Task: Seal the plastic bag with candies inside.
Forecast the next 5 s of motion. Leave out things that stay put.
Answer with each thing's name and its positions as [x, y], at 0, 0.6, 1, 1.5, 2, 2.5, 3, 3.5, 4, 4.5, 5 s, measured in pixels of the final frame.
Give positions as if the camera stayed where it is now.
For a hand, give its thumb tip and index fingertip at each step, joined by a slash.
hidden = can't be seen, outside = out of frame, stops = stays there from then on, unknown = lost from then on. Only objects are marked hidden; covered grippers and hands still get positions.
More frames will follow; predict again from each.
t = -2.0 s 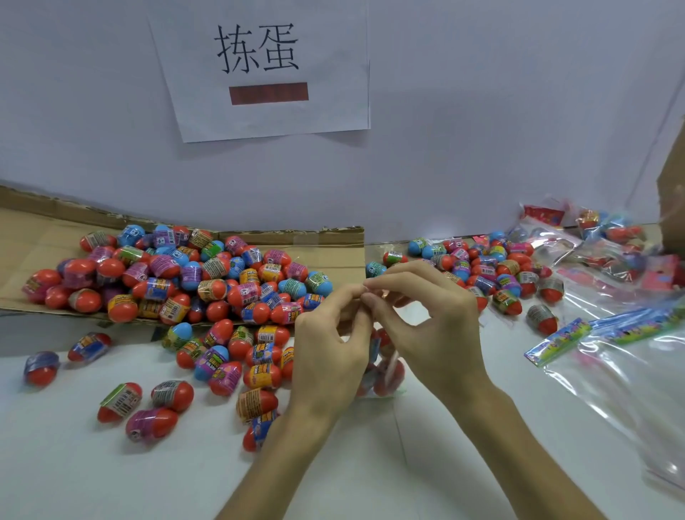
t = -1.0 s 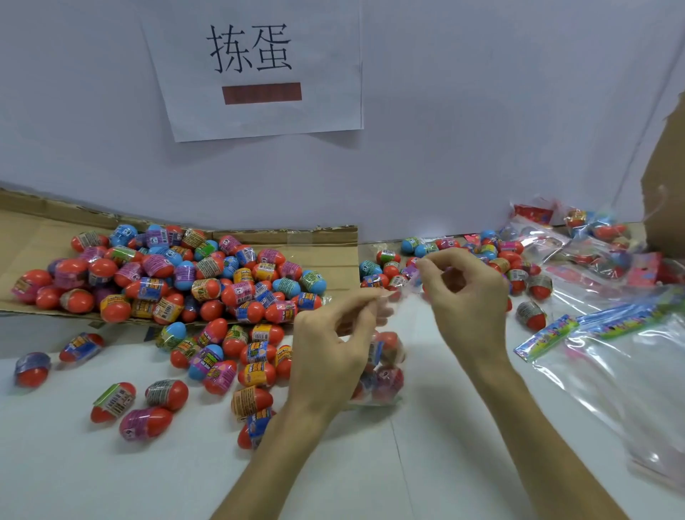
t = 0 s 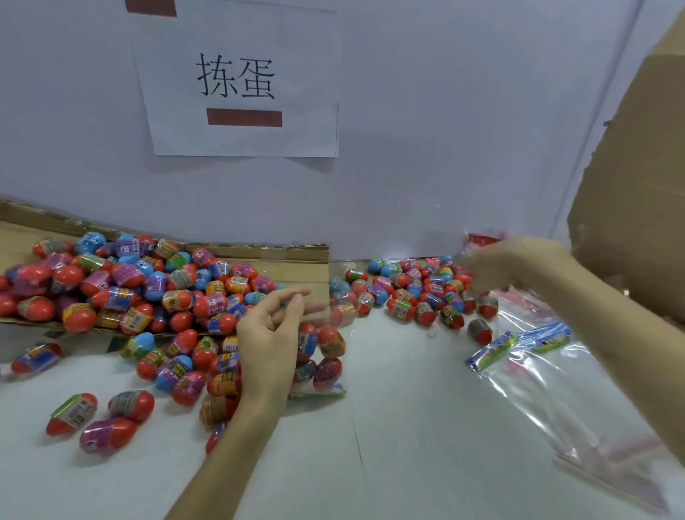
clear bag filled with candy eggs: [314, 354] [312, 350] [331, 344] [330, 342] [346, 339] [347, 334] [337, 331] [335, 331] [334, 332] [337, 331] [345, 337]
left hand: [294, 295]/[307, 288] [290, 288]/[296, 281] [335, 296]/[338, 290] [327, 304]/[338, 294] [322, 292]/[345, 281] [315, 297]/[322, 298] [298, 295]/[306, 303] [311, 298]/[309, 304] [315, 295]/[331, 290] [313, 299]/[328, 282] [320, 299]/[321, 307]
right hand: [461, 292]/[445, 288] [336, 311]/[333, 315] [354, 300]/[348, 305] [357, 303]/[343, 289] [364, 300]/[351, 294] [369, 299]/[356, 288] [363, 298]/[355, 299] [361, 299]/[355, 297] [359, 302]/[348, 290] [363, 300]/[346, 288] [363, 299]/[361, 302]

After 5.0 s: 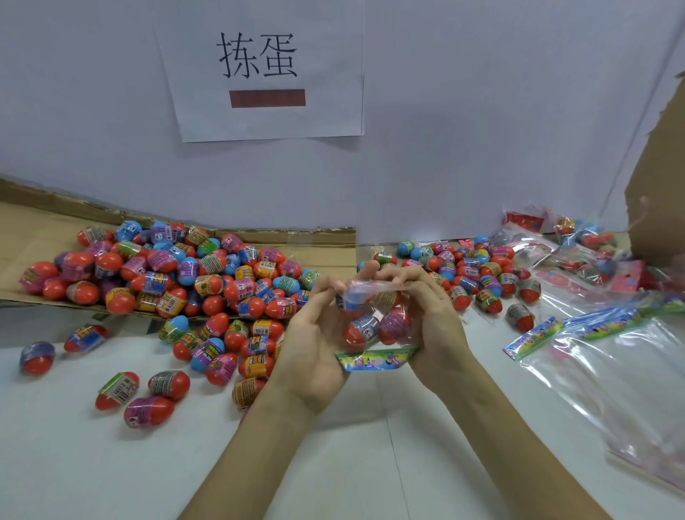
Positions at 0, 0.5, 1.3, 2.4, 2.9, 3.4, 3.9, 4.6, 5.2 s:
clear bag filled with candy eggs: [375, 322] [380, 327] [390, 331] [347, 299] [361, 288] [366, 287] [366, 284] [368, 284] [355, 296]
left hand: [348, 282]/[350, 290] [340, 284]/[350, 300] [345, 294]/[346, 308] [333, 283]/[328, 264] [344, 278]/[344, 284] [336, 280]/[344, 277] [335, 274]/[350, 268] [347, 286]/[348, 284] [338, 282]/[345, 273]
right hand: [393, 282]/[391, 285] [398, 284]/[398, 293] [408, 287]/[417, 296] [351, 332]/[350, 257] [373, 309]/[381, 258] [374, 308]/[378, 261] [386, 305]/[387, 259] [379, 298]/[395, 261] [380, 317]/[370, 258]

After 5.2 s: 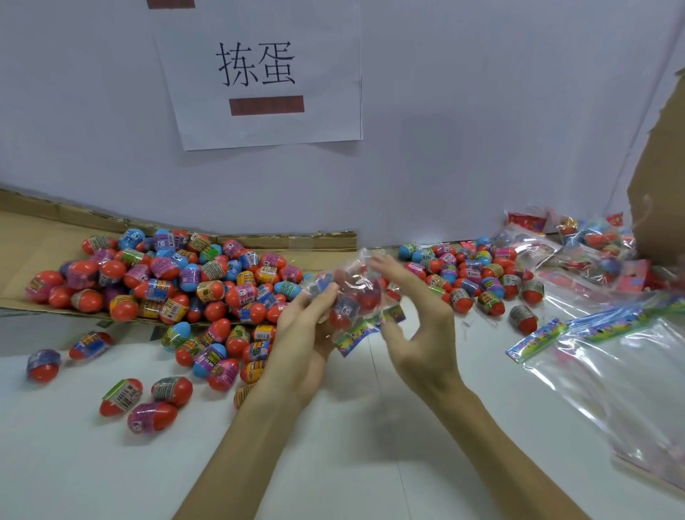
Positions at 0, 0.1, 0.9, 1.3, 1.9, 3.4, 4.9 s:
clear bag filled with candy eggs: [355, 300] [354, 297] [351, 292] [376, 311] [362, 322] [385, 302] [372, 340]
left hand: [338, 286]/[345, 277] [337, 288]/[344, 277] [343, 291]/[347, 269] [350, 283]/[350, 278] [334, 289]/[334, 288] [363, 294]/[360, 292] [354, 293]/[360, 297]
right hand: [381, 321]/[369, 262] [387, 287]/[392, 254] [385, 280]/[376, 277] [396, 277]/[383, 273] [384, 284]/[383, 286] [410, 273]/[412, 281] [381, 299]/[384, 299]

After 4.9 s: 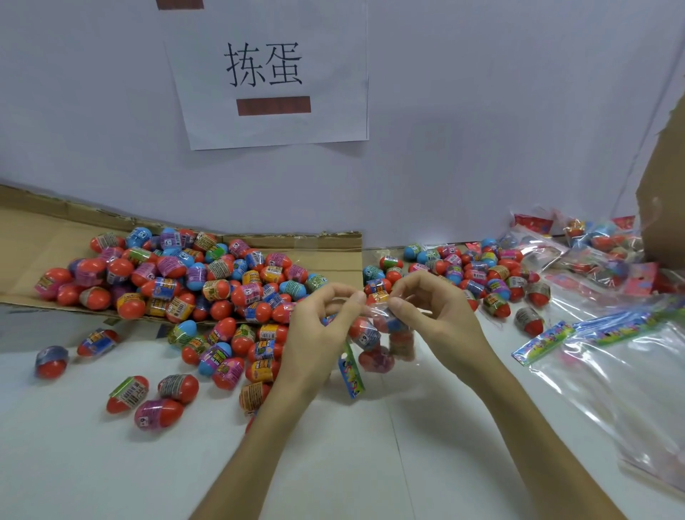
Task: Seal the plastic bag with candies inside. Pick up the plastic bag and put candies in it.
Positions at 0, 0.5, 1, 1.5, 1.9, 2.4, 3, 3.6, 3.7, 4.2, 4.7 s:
clear bag filled with candy eggs: [377, 341] [371, 349] [368, 348] [362, 333] [360, 328] [371, 344] hidden hidden hidden hidden hidden
clear plastic bag with colorful header: [588, 386] [588, 386] [588, 386] [588, 386] [588, 386] [588, 386] [588, 386] [588, 386] [588, 386] [595, 382] [535, 316]
left hand: [360, 294]/[366, 297] [368, 311]/[372, 315] [365, 308]/[372, 311] [348, 295]/[354, 296] [340, 290]/[343, 290] [319, 276]/[335, 285] [330, 284]/[346, 293] [336, 292]/[348, 299] [338, 293]/[350, 300] [348, 299]/[360, 307] [363, 303]/[372, 307]
right hand: [386, 300]/[390, 300] [378, 316]/[373, 313] [382, 305]/[376, 304] [368, 305]/[367, 311] [361, 322]/[363, 302] [392, 319]/[383, 308] [477, 277]/[467, 271] [544, 293]/[533, 269] [547, 286]/[537, 269] [573, 360]/[583, 336] [521, 292]/[524, 291]

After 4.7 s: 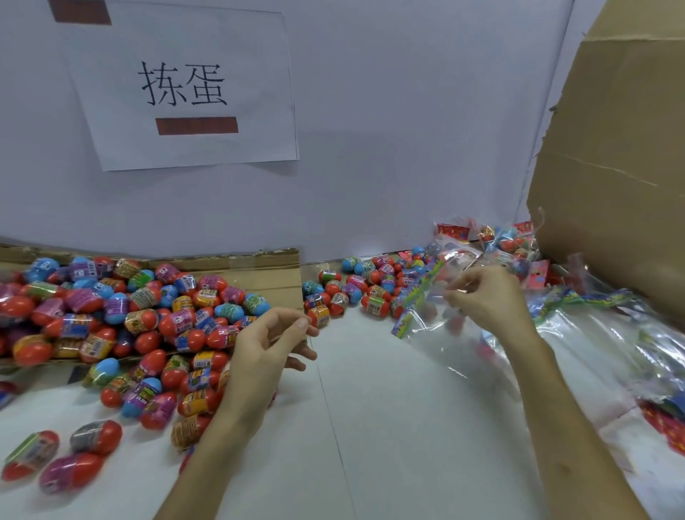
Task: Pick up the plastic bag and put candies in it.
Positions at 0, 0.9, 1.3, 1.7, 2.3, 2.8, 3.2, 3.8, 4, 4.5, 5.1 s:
clear plastic bag with colorful header: [455, 316] [330, 288] [279, 294] [275, 316] [272, 319] [274, 314] [271, 310] [281, 312] [276, 313] [285, 318] [271, 313]
red candy egg with green label: [376, 306] [376, 306] [376, 306] [376, 306] [376, 306] hidden hidden hidden hidden [373, 303] [325, 285]
left hand: [300, 320]/[309, 323] [324, 320]/[332, 317] [295, 319]/[307, 319] [286, 307]/[299, 318] [276, 302]/[281, 326] [276, 294]/[290, 311] [278, 308]/[282, 317] [308, 321]/[304, 330] [296, 320]/[294, 331] [298, 320]/[296, 330] [281, 314]/[283, 323]
right hand: [443, 295]/[446, 294] [349, 273]/[342, 264] [318, 295]/[317, 283] [311, 301]/[313, 314] [282, 359]/[273, 290] [307, 301]/[294, 288] [300, 298]/[287, 302] [322, 301]/[323, 296] [316, 315]/[314, 287] [369, 304]/[375, 287] [323, 296]/[335, 283]

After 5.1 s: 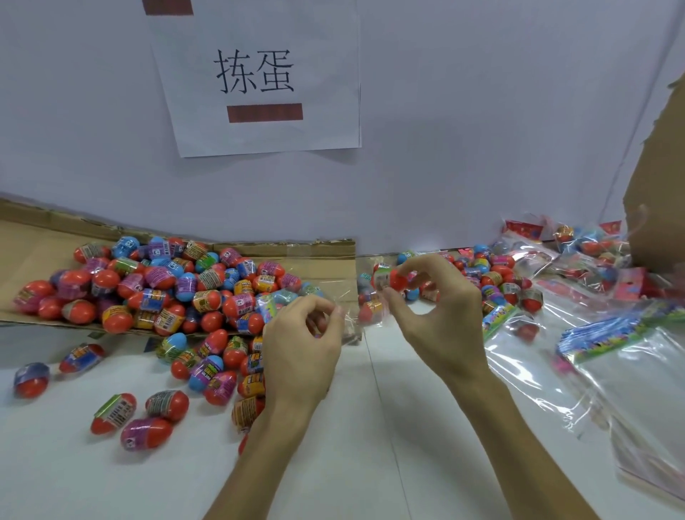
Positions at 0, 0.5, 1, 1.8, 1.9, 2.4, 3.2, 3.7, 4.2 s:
red candy egg with green label: [390, 279] [374, 295] [355, 309] [348, 307] [349, 302] [336, 313] [350, 322] [341, 332] [329, 329]
red candy egg with gray label: [461, 309] [461, 309] [461, 309] [461, 308] [461, 308] [461, 307] [369, 294] [332, 297] [320, 290]
left hand: [339, 305]/[341, 315] [338, 304]/[340, 313] [340, 302]/[346, 309] [334, 282]/[306, 274] [336, 283]/[316, 280] [337, 301]/[341, 290] [351, 313]/[352, 294] [350, 312]/[339, 298] [347, 295]/[325, 290]
right hand: [384, 290]/[399, 277] [374, 300]/[382, 286] [355, 303]/[354, 296] [365, 305]/[367, 286] [367, 300]/[372, 279] [448, 308]/[448, 294] [385, 295]/[393, 277] [373, 292]/[352, 287] [422, 294]/[411, 273]

